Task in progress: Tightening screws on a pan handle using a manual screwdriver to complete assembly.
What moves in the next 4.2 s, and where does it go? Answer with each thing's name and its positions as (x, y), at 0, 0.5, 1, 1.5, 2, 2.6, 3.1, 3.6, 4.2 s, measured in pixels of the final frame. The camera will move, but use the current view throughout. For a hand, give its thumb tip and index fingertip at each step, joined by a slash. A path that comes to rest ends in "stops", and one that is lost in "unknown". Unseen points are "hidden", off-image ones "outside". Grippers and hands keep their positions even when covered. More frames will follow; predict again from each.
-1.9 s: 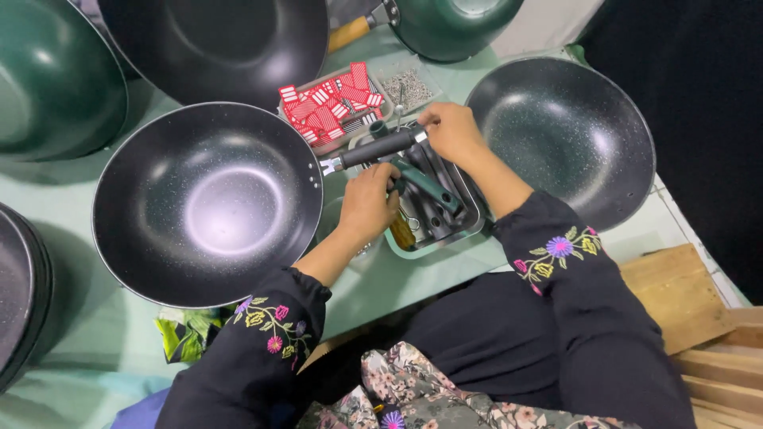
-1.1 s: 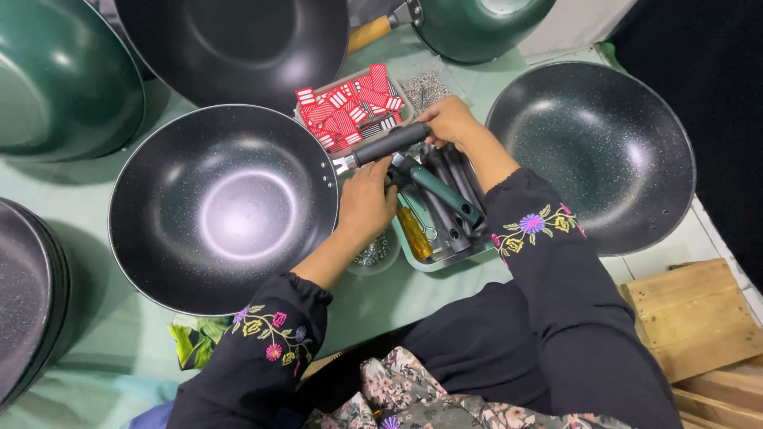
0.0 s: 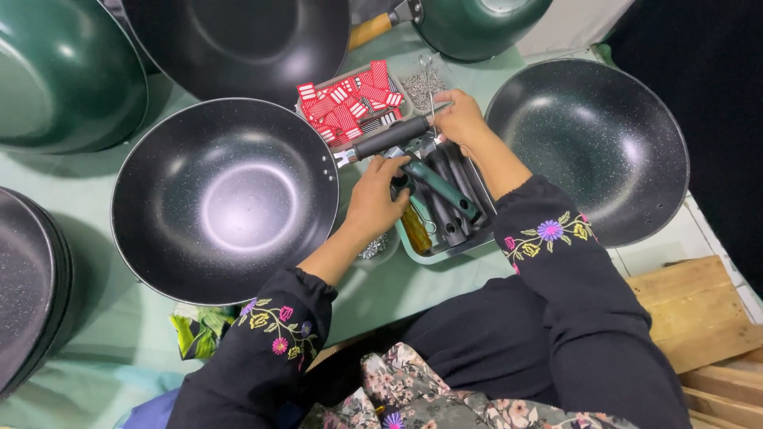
green handle end cap: (398, 181) (394, 182) (384, 146) (343, 187) (320, 223) (313, 219) (287, 211) (304, 211) (278, 201)
long metal eye bolt: (430, 98) (449, 58) (419, 66) (356, 129) (332, 160) (337, 182) (323, 196) (312, 206) (325, 176)
left hand: (404, 191)/(406, 160) (412, 187)/(412, 162) (374, 148)/(383, 130) (338, 193)/(347, 174) (327, 237)/(329, 203) (321, 233)/(322, 203) (299, 227)/(278, 192) (305, 227)/(294, 199) (290, 215)/(265, 190)
right hand: (437, 119)/(439, 100) (439, 109)/(439, 92) (399, 126)/(396, 110) (345, 189)/(350, 170) (325, 216)/(327, 206) (338, 175)/(336, 153) (343, 184)/(338, 171) (327, 195)/(322, 193) (369, 150)/(357, 155)

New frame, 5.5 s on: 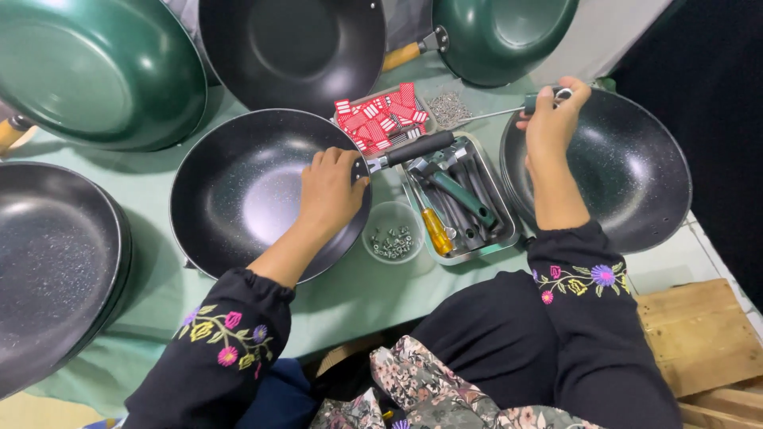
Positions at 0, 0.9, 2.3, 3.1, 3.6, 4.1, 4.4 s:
green handle end cap: (533, 104) (461, 134) (462, 133) (462, 135) stops
long metal eye bolt: (501, 112) (480, 125) stops
left hand: (365, 181)/(357, 158) (381, 177)/(381, 155) stops
right hand: (552, 92)/(558, 83) (475, 121)/(481, 115) (456, 129)/(474, 117) (486, 127)/(482, 118) (472, 126)/(479, 122) (462, 129)/(475, 122) (463, 129)/(476, 122)

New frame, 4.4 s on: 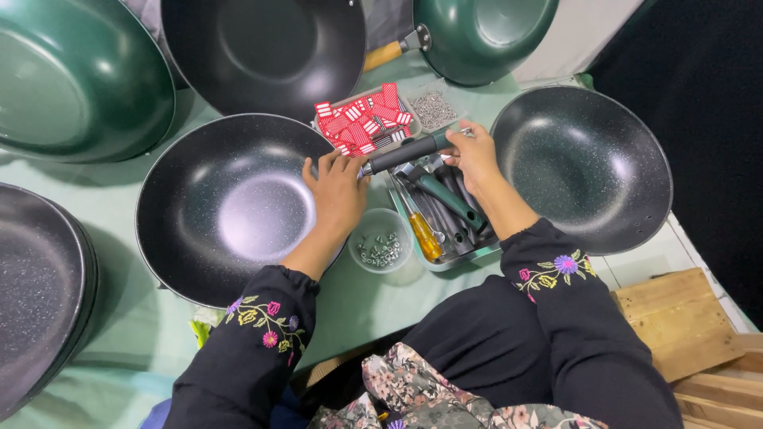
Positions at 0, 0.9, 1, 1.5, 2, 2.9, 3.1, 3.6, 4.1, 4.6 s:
left hand: (366, 180)/(364, 162) (345, 218)/(336, 189) (349, 214)/(338, 185) (362, 198)/(354, 165) (361, 201)/(358, 169) stops
right hand: (449, 131)/(462, 123) (440, 144)/(451, 127) (442, 154)/(452, 123) (445, 148)/(445, 125) (445, 153)/(441, 125) (444, 161)/(443, 135) stops

